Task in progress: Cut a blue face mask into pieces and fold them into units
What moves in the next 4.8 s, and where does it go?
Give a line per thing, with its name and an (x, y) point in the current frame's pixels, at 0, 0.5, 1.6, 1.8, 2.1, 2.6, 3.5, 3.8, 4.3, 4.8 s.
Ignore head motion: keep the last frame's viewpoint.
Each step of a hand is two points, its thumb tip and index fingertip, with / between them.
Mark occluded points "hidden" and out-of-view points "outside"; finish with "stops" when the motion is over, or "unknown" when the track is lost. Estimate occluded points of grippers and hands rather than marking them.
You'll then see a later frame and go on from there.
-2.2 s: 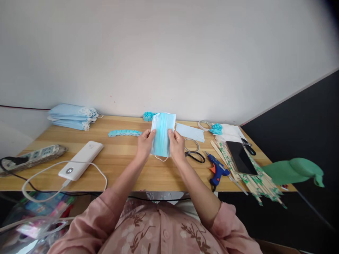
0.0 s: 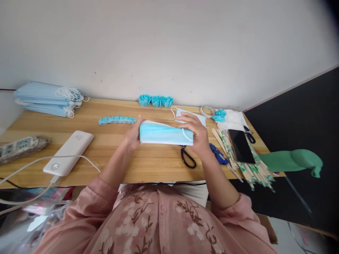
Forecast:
blue face mask: (165, 134) (157, 121) (159, 152) (157, 154) (158, 157) (174, 134) (174, 133) (168, 134) (169, 156) (166, 156)
left hand: (144, 114)/(145, 123) (155, 123)/(156, 114) (165, 140)/(164, 140) (165, 144)/(164, 144) (167, 147)/(165, 147) (160, 129)/(154, 136) (157, 122)/(151, 128) (149, 123)/(143, 134) (170, 149)/(170, 131) unknown
right hand: (178, 128)/(176, 128) (168, 126)/(168, 128) (171, 127)/(170, 129) (184, 123)/(181, 118) (171, 133)/(170, 120) (192, 121)/(196, 128) (196, 124)/(194, 130) (192, 123)/(189, 126) (175, 136)/(176, 136) (195, 137)/(192, 131)

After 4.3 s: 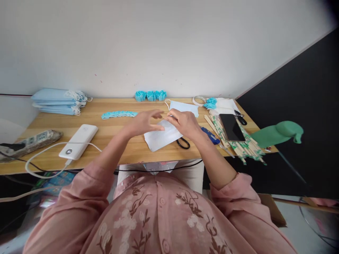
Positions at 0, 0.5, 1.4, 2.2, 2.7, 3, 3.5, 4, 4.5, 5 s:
blue face mask: (163, 135) (160, 137) (157, 139) (147, 124) (142, 121) (140, 122) (139, 123) (139, 125) (138, 126) (136, 126)
black scissors: (183, 142) (183, 142) (183, 142) (181, 134) (169, 120) (166, 117) (166, 120) stops
right hand: (166, 117)/(167, 119) (186, 120)/(183, 116) (173, 120)/(169, 109) (180, 137)/(180, 127) (161, 118)/(159, 122) (158, 116)/(156, 119) (158, 119)/(156, 122) (158, 122)/(157, 125) (156, 122)/(159, 126) (156, 124)/(155, 125)

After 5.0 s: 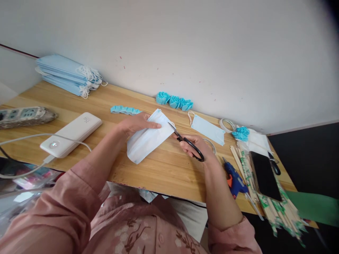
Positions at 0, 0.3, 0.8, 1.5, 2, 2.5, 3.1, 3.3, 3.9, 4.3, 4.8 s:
blue face mask: (150, 137) (150, 137) (151, 137) (150, 138) (152, 141) stops
left hand: (163, 129)/(159, 129) (163, 129)/(158, 130) (163, 127)/(158, 128) (164, 129)/(160, 129) (165, 133)/(161, 134) (165, 134)/(161, 135) (166, 134)/(161, 134) (165, 134)/(161, 135) (167, 132)/(163, 133) (167, 131)/(162, 132) (167, 134)/(162, 135)
right hand: (177, 143)/(172, 140) (176, 144)/(171, 138) (174, 144)/(169, 135) (176, 142)/(170, 138) (176, 145)/(172, 144) (175, 144)/(177, 148) (174, 144)/(176, 148) (174, 144)/(178, 148) (174, 144)/(172, 145) (173, 149)/(173, 145) (172, 149)/(177, 148)

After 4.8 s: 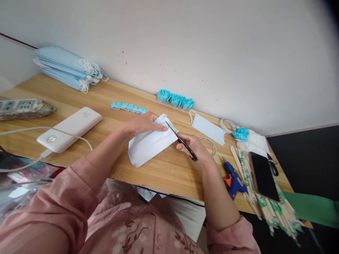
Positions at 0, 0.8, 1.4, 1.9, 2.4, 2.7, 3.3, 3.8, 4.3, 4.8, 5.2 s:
blue face mask: (153, 141) (152, 142) (152, 140) (152, 143) (152, 143) (152, 143) (154, 139) (153, 140) (158, 144) (173, 121) (170, 123)
black scissors: (182, 142) (181, 141) (181, 140) (181, 141) (181, 141) (181, 141) (183, 139) (183, 141) (184, 138) (199, 135) (194, 136)
left hand: (169, 132)/(163, 132) (169, 131)/(163, 132) (166, 129)/(163, 130) (169, 132)/(164, 134) (169, 132)/(163, 134) (169, 132)/(163, 134) (168, 120)/(160, 126) (167, 122)/(163, 127) (173, 128)/(170, 131) (165, 117)/(162, 109) (158, 108)/(156, 99)
right hand: (173, 146)/(178, 146) (173, 143)/(175, 146) (171, 145)/(174, 143) (171, 144)/(173, 143) (171, 143)/(172, 144) (171, 143)/(172, 144) (173, 139)/(174, 143) (175, 140)/(176, 143) (175, 138)/(174, 139) (198, 123)/(193, 135) (194, 123)/(188, 136)

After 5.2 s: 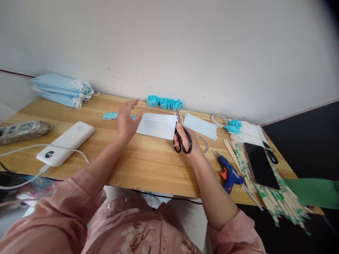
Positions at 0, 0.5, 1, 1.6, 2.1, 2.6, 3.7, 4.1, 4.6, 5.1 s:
blue face mask: (157, 126) (160, 122) (148, 115) (142, 109) stops
black scissors: (181, 134) (183, 132) (178, 135) (172, 138) stops
left hand: (144, 113)/(142, 105) (168, 131)/(172, 142) (154, 115)/(160, 110) (151, 114)/(150, 107) (152, 114)/(152, 110) (152, 115)/(153, 112) (152, 115)/(152, 113) (151, 114)/(152, 112) (154, 117)/(153, 114) (156, 121)/(156, 116)
right hand: (177, 123)/(177, 135) (182, 121)/(178, 134) (174, 130)/(167, 130) (164, 137)/(161, 134) (164, 136)/(160, 133) (163, 136)/(160, 134) (162, 136)/(160, 135) (162, 138)/(161, 134) stops

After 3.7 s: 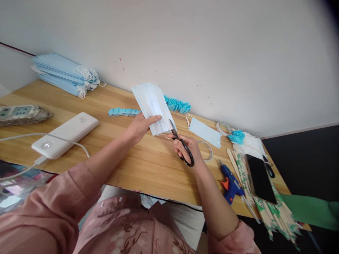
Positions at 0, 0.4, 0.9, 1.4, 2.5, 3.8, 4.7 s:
left hand: (164, 116)/(162, 113) (164, 115)/(162, 112) (167, 119)/(164, 115) (168, 123)/(166, 117) (169, 123)/(168, 120) (169, 123)/(168, 120) (166, 119)/(163, 116)
right hand: (171, 140)/(167, 137) (170, 141)/(167, 136) (170, 142)/(167, 138) (168, 142)/(168, 136) (171, 139)/(174, 137) (170, 140)/(175, 139) (167, 145)/(171, 133)

